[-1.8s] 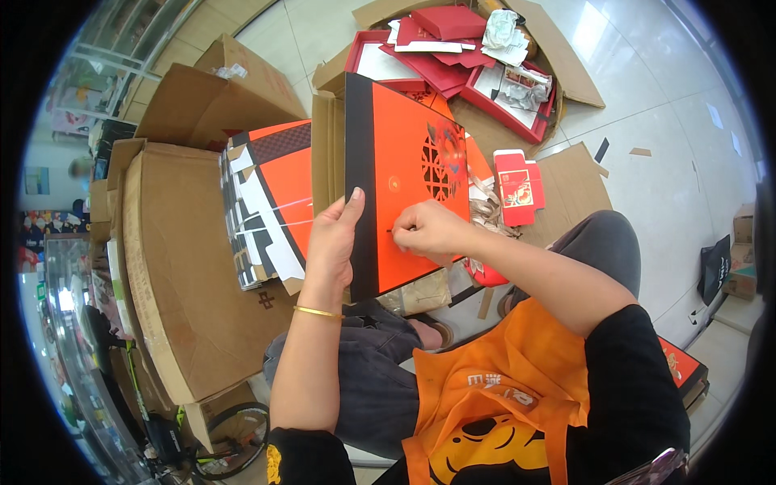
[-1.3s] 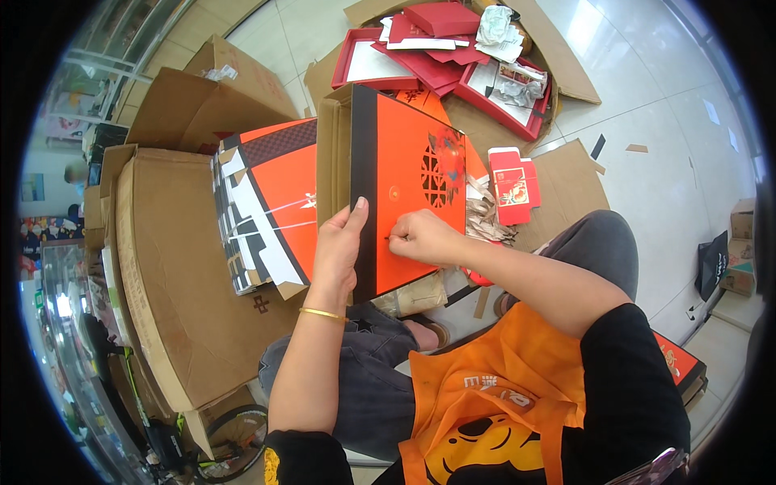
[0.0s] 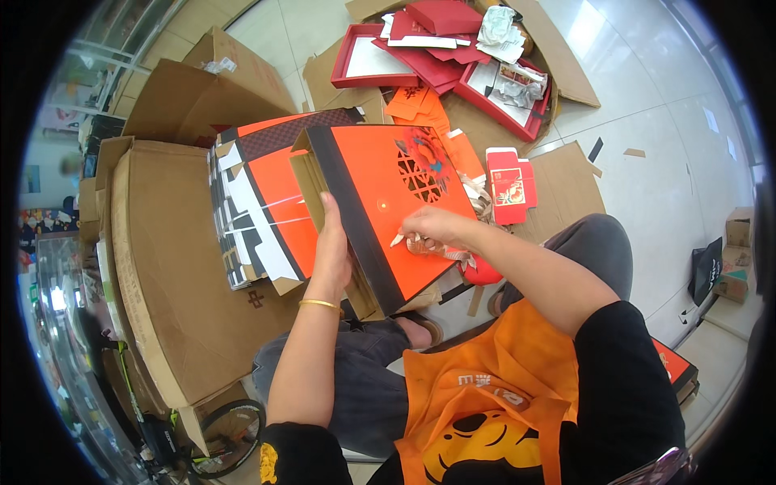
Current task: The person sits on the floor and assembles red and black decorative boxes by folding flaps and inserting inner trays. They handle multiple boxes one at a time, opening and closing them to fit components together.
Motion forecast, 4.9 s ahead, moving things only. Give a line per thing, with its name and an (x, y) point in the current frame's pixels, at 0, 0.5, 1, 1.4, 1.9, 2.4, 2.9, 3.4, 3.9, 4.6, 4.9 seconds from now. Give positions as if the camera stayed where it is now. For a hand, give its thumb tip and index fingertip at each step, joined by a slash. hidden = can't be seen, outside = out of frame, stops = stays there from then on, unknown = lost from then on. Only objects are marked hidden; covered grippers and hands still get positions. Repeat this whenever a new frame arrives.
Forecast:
beige ribbon handle: (434, 247) (442, 165) (428, 221) (432, 251) (425, 208) (434, 214) (434, 231) (435, 229) (436, 234) (438, 229) (441, 228)
left hand: (350, 202)/(362, 207) (355, 198)/(357, 192) (342, 176)/(346, 180) (352, 170)/(354, 176) (368, 181)/(374, 182) (365, 176)/(373, 180) (357, 159)/(375, 167) (360, 160)/(378, 170) (364, 162)/(382, 165) (360, 162)/(383, 170) (369, 179)/(388, 182)
right hand: (402, 230)/(410, 240) (498, 78)/(500, 97) (466, 100)/(467, 117) (441, 224)/(449, 244) (440, 172)/(436, 180) (447, 106)/(443, 119) (399, 176)/(398, 180) (403, 171)/(400, 187) (401, 171)/(401, 192) (399, 177)/(412, 195) (396, 181)/(412, 199)

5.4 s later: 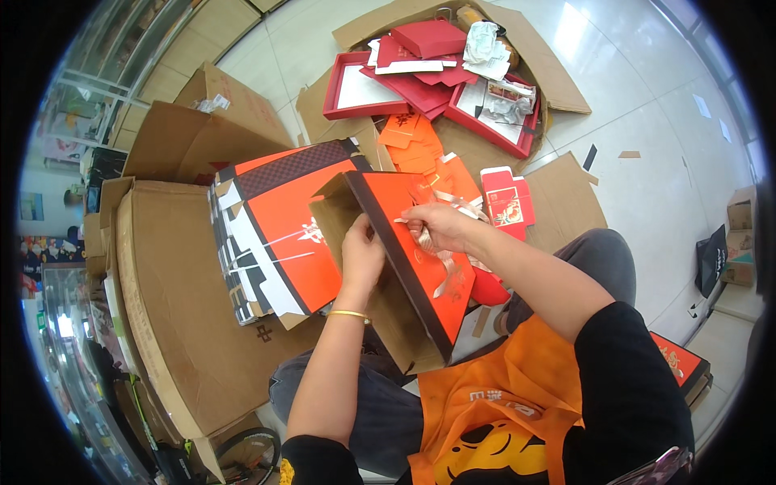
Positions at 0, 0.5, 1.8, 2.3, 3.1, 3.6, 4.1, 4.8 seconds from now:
orange and black gift box: (400, 261) (400, 253) (414, 200) (420, 201) (416, 208) (415, 206) (419, 205) (422, 213)
beige ribbon handle: hidden hidden (425, 201) (406, 222) hidden hidden (485, 229) (487, 220)
left hand: (385, 225)/(385, 218) (347, 252)/(366, 243) (392, 227)/(387, 230) (392, 220)/(385, 232) (366, 229)/(377, 233) (378, 230)/(389, 233) (375, 228)/(388, 232) (397, 240)/(406, 243)
right hand: (400, 212)/(409, 226) (413, 197)/(425, 198) (412, 190)/(416, 186) (395, 236)/(396, 219) (408, 236)/(409, 233) (418, 236)/(421, 236) (418, 233)/(418, 227) (406, 234)/(417, 229)

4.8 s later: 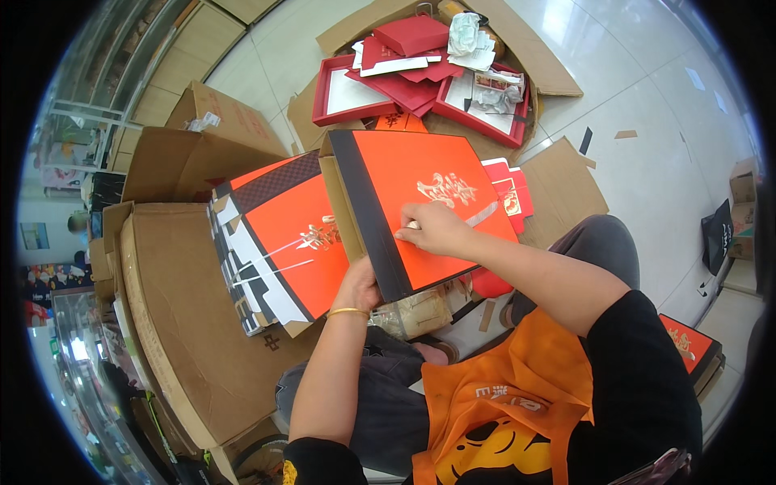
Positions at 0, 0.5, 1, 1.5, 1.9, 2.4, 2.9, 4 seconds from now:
orange and black gift box: (415, 212) (410, 215) (421, 220) (423, 227) (406, 234) (404, 236) (409, 237) (421, 244)
beige ribbon handle: (480, 215) (483, 215) (430, 229) (447, 158) (445, 229) (447, 249) (448, 256) (452, 252)
left hand: (392, 242)/(402, 243) (386, 237)/(388, 238) (363, 207)/(372, 211) (369, 201)/(376, 198) (378, 209)/(386, 203) (385, 216)/(393, 212) (383, 212)/(399, 215) (372, 204)/(396, 214)
right hand: (399, 235)/(410, 229) (404, 231)/(418, 239) (434, 224)/(439, 217) (505, 52)/(478, 44) (410, 165)/(412, 170) (407, 200)/(412, 201) (412, 204)/(418, 200) (423, 204)/(426, 216)

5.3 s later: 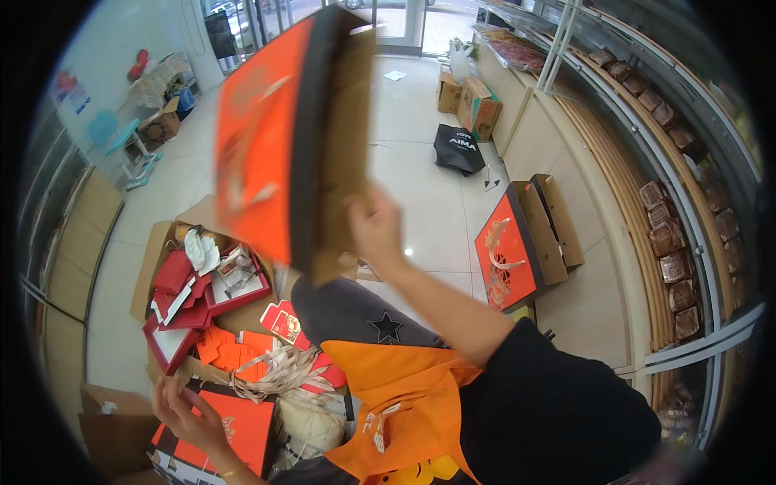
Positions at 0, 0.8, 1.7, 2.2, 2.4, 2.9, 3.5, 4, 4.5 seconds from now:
orange and black gift box: (295, 145) (496, 253) (483, 248) stops
orange and black gift box: (228, 433) (228, 433) (228, 433) (219, 411) (211, 402) (215, 398) (249, 382) (293, 331) (314, 312)
beige ribbon handle: (249, 139) (472, 272) stops
left hand: (186, 394)/(173, 382) (234, 475)/(227, 484) (228, 481)/(224, 478) (204, 459)/(204, 454) (196, 443)/(199, 443) (209, 420)/(212, 419) (163, 466)/(179, 450) (194, 434)/(195, 427) (224, 396)/(230, 401)
right hand: (353, 201)/(352, 178) (529, 239)/(533, 231) (281, 345)/(272, 335) (234, 459)/(220, 443) (228, 444)/(222, 434) (234, 418)/(223, 407) (274, 385)/(247, 381) (311, 344)/(293, 366) (360, 263)/(363, 224)

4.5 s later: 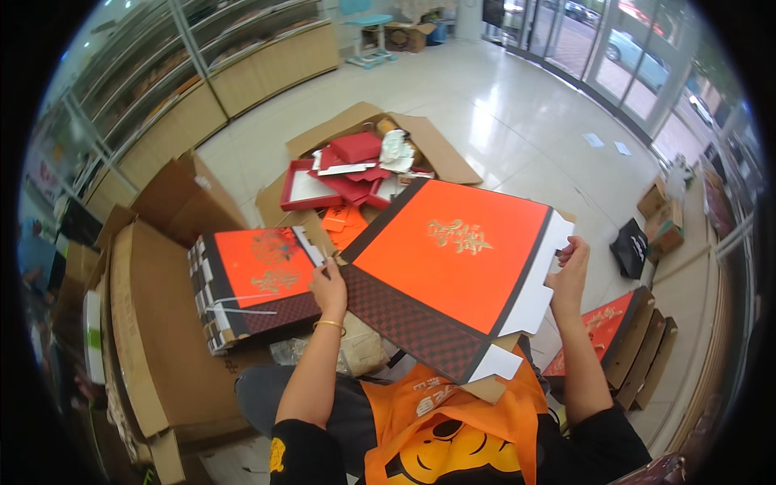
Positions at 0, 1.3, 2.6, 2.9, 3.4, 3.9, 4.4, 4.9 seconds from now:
orange and black gift box: (443, 269) (453, 211) (364, 182) (340, 199) (367, 250) (355, 248) (354, 274) (351, 300)
left hand: (330, 260)/(325, 267) (308, 248)/(308, 243) (295, 236)/(317, 226) (272, 241)/(290, 231) (303, 273)/(321, 275) (275, 272)/(293, 291) (324, 296)/(308, 284) (310, 316)/(297, 318)
right hand: (542, 262)/(566, 238) (562, 257)/(537, 255) (476, 256)/(467, 263) (489, 251)/(509, 207) (441, 236)/(402, 206) (379, 238)/(366, 199) (365, 269)/(340, 223) (361, 294)/(348, 243)

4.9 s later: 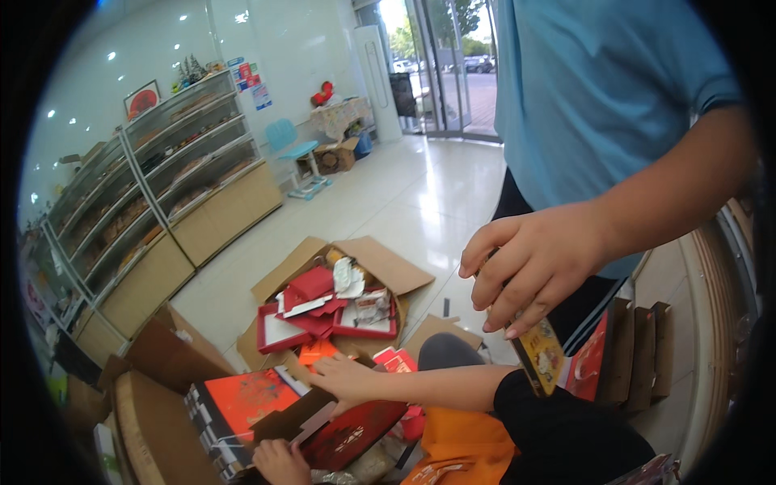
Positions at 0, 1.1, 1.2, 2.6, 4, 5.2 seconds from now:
orange and black gift box: (336, 422) (340, 412) (337, 415) (350, 418) (354, 420) (267, 337)
left hand: (297, 442)/(286, 444) (289, 432)/(263, 419) (286, 432)/(259, 419) (296, 434)/(292, 426) (303, 428)/(302, 425) (231, 399)/(228, 399)
right hand: (336, 416)/(312, 379) (360, 390)/(366, 390) (361, 391)/(367, 392) (387, 391)/(383, 379) (382, 390)/(377, 368) (352, 308)/(342, 313)

